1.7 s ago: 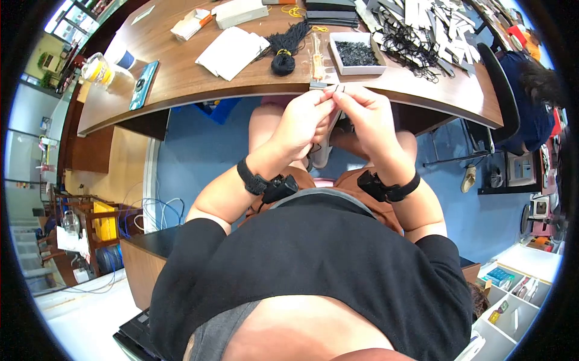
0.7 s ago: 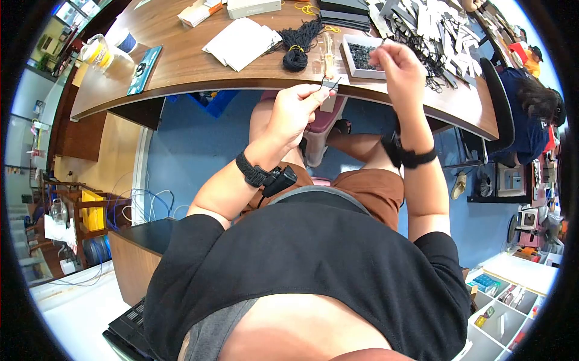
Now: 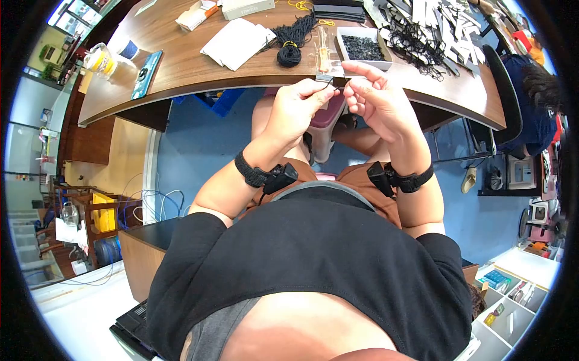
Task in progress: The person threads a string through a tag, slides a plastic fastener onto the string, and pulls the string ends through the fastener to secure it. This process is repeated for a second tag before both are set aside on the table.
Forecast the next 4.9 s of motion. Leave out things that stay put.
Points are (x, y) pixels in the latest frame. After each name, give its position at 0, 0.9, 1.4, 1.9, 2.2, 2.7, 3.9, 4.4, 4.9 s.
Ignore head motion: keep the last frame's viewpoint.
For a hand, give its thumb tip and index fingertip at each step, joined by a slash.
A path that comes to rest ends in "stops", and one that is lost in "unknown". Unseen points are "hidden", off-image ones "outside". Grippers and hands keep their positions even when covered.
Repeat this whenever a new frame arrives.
black string: (337, 86) (330, 91) (323, 94) (322, 94) (328, 102) (337, 102) (321, 104) (319, 115) (331, 113)
small black plastic fastener: (348, 83) (332, 93) (326, 94) hidden hidden hidden (322, 104) (329, 114) (338, 113)
left hand: (333, 90)/(338, 91) (327, 98)/(332, 101) (322, 99)/(326, 103) (317, 99)/(320, 103) (322, 104)/(323, 109) (327, 108)/(329, 109) (320, 110)/(325, 108) (324, 120)/(326, 117) (332, 118)/(334, 114)
right hand: (356, 83)/(344, 67) (334, 98)/(330, 94) (329, 96)/(323, 85) (336, 104)/(331, 77) (339, 104)/(335, 92) (342, 107)/(335, 91) (330, 109)/(327, 102) (331, 118)/(331, 118) (342, 108)/(340, 117)

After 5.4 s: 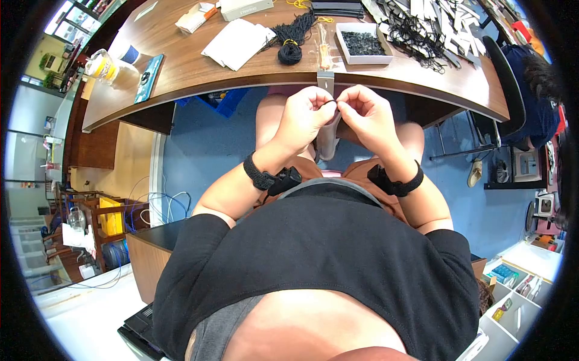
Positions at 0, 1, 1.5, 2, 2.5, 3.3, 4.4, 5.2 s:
black string: (329, 102) (331, 98) (345, 103) (342, 104) (321, 105) (325, 98) (324, 91) (319, 97)
left hand: (335, 107)/(334, 103) (324, 100)/(329, 97) (337, 106)/(339, 103) (336, 106)/(338, 106) (316, 105)/(316, 109) (321, 100)/(323, 100) (323, 98)/(325, 95) (322, 102)/(324, 104)
right hand: (338, 107)/(339, 103) (338, 101)/(341, 96) (356, 106)/(354, 105) (347, 108)/(347, 102) (340, 116)/(338, 107) (329, 103)/(329, 103) (338, 89)/(336, 76) (328, 91)/(329, 86)

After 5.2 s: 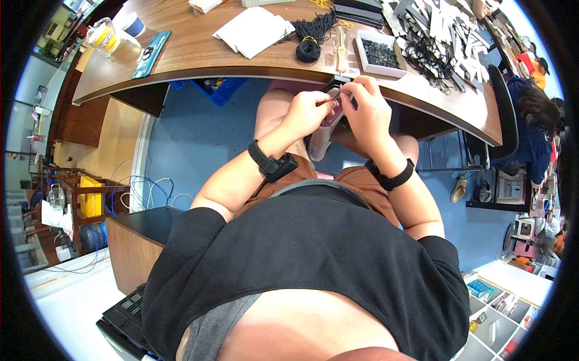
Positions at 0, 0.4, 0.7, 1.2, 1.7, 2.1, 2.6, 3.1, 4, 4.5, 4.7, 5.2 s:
white paper tag: (333, 94) (332, 94) (325, 100) (328, 107) (341, 104) (336, 108) (330, 113) (314, 131) (412, 31) stops
black string: (331, 99) (327, 108) (330, 110) (335, 98) (355, 98) (329, 102) (346, 103) hidden hidden hidden hidden hidden
white paper tag: hidden hidden hidden hidden hidden hidden hidden hidden (254, 21) (336, 106) (338, 107) (325, 95)
left hand: (334, 105)/(335, 106) (332, 112)/(334, 113) (329, 113)/(330, 118) (328, 114)/(330, 116) (311, 111)/(311, 116) (325, 100)/(334, 106) (342, 124)/(348, 105) (328, 119)/(342, 117) (251, 34)/(245, 32) (330, 103)/(328, 102) (334, 102)/(331, 102) (320, 82)/(315, 86)
right hand: (345, 95)/(347, 90) (343, 96)/(346, 93) (337, 112)/(338, 106) (342, 95)/(339, 97) (368, 96)/(366, 98) (331, 115)/(332, 96) (350, 102)/(346, 101) (400, 95)/(393, 97) (395, 84)/(400, 69) (337, 105)/(337, 106) (340, 104)/(340, 107) (328, 63)/(332, 56)

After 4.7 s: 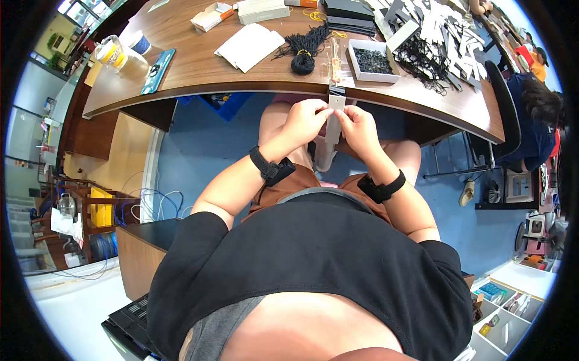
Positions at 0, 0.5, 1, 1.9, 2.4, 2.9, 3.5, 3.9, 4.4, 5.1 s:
white paper tag: (334, 116) (321, 105) (326, 103) (334, 99) stops
black string: hidden hidden hidden (390, 83) (364, 103) (337, 123) (340, 65) (352, 77) (362, 113) (337, 84)
left hand: (330, 111)/(327, 111) (315, 93)/(311, 97) (300, 84)/(303, 54) (320, 84)/(321, 64) (338, 91)/(350, 97) (329, 70)/(339, 74) (338, 70)/(346, 84) (357, 99)/(358, 104) (354, 126)/(359, 133) (337, 87)/(342, 90)
right hand: (336, 112)/(336, 115) (319, 74)/(322, 67) (311, 64)/(313, 67) (396, 73)/(394, 73) (344, 134)/(347, 126) (344, 132)/(346, 126) (364, 74)/(351, 69) (363, 79)/(350, 81) (366, 87)/(355, 83) (343, 81)/(336, 81)

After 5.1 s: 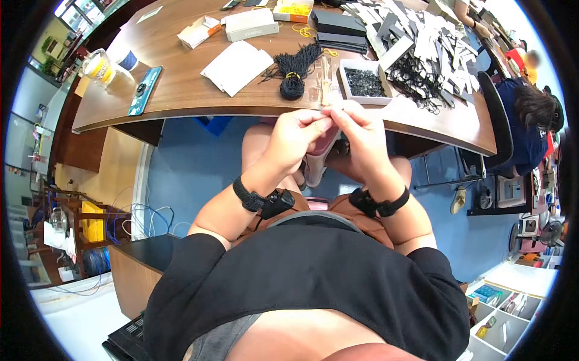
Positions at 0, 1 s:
right hand: (334, 113)/(326, 112) (326, 99)/(325, 98)

